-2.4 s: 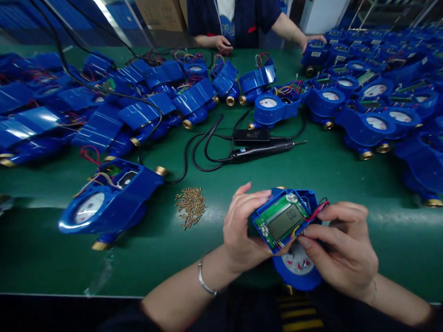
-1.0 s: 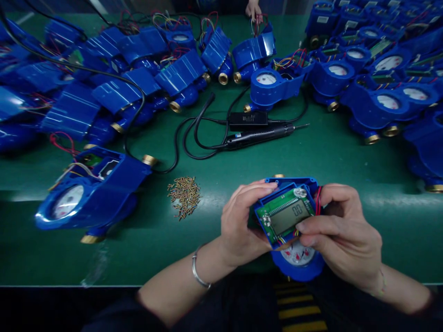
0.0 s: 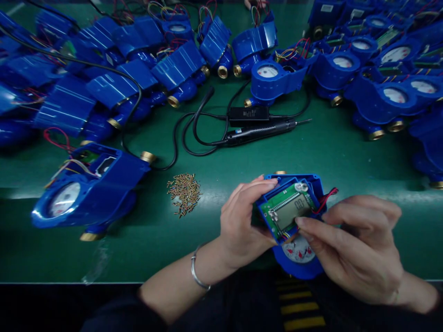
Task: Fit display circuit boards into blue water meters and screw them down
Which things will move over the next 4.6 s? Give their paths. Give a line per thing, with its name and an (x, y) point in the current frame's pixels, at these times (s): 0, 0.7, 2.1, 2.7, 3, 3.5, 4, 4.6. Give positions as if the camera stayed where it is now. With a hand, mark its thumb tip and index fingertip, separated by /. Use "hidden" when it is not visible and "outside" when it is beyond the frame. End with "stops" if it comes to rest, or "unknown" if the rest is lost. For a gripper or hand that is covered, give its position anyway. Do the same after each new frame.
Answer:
blue water meter body with white dial: (298, 238) (300, 243) (297, 239) (296, 241) (296, 240) (296, 238) (299, 240) (309, 240)
left hand: (298, 233)/(277, 190) (308, 245)/(275, 188) (301, 237)/(275, 187) (300, 236)/(274, 187) (300, 237)/(275, 188) (302, 237)/(275, 188) (303, 240)/(277, 189) (302, 242)/(268, 185)
right hand: (312, 228)/(300, 226) (304, 226)/(296, 227) (308, 222)/(302, 228) (306, 223)/(301, 232) (307, 222)/(302, 230) (307, 221)/(303, 224) (307, 227)/(299, 227) (289, 218)/(308, 177)

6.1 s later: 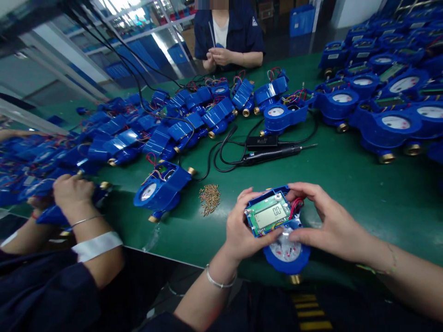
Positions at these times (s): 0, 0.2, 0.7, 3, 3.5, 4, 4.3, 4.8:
blue water meter body with white dial: (284, 236) (286, 236) (287, 234) hidden hidden (255, 225) (269, 228) (275, 231)
green LCD circuit board in blue tray: (269, 214) (272, 214) (268, 213) hidden hidden (249, 203) (255, 210) (257, 216)
right hand: (288, 230)/(286, 192) (304, 217)/(293, 202) (317, 216)/(303, 213) unknown

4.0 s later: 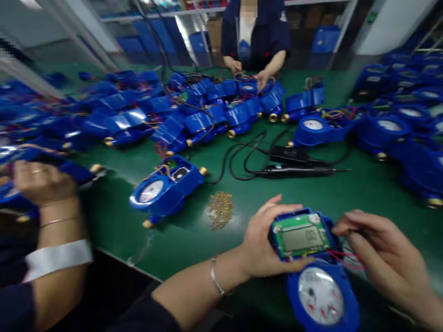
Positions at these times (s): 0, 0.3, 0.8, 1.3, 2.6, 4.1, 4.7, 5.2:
blue water meter body with white dial: (316, 275) (342, 287) (352, 294) (355, 298) (355, 293) (352, 290) stops
green LCD circuit board in blue tray: (301, 237) (315, 252) (320, 261) (321, 264) (324, 264) (327, 270) (315, 259) (315, 254)
left hand: (322, 271)/(304, 215) (325, 278)/(318, 225) (328, 280)/(319, 236) (334, 285)/(318, 241) (345, 289)/(316, 232) (337, 295)/(327, 239) (338, 291)/(304, 227) (339, 287)/(304, 223)

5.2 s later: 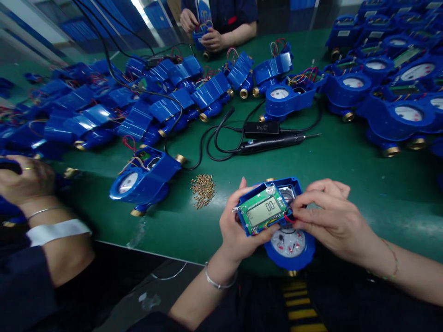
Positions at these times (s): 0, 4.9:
green LCD circuit board in blue tray: (263, 210) (278, 222)
left hand: (281, 230)/(254, 188) (299, 248)/(279, 198)
right hand: (294, 222)/(289, 218) (277, 210)/(275, 204)

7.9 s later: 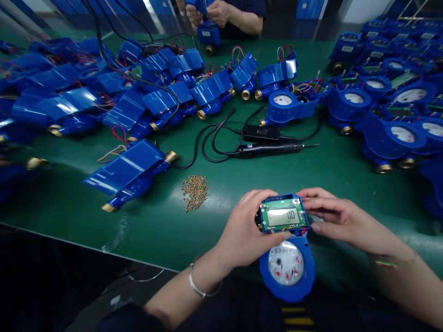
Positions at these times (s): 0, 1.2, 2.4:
right hand: (313, 228)/(299, 211) (311, 225)/(310, 231) (311, 229)/(308, 226)

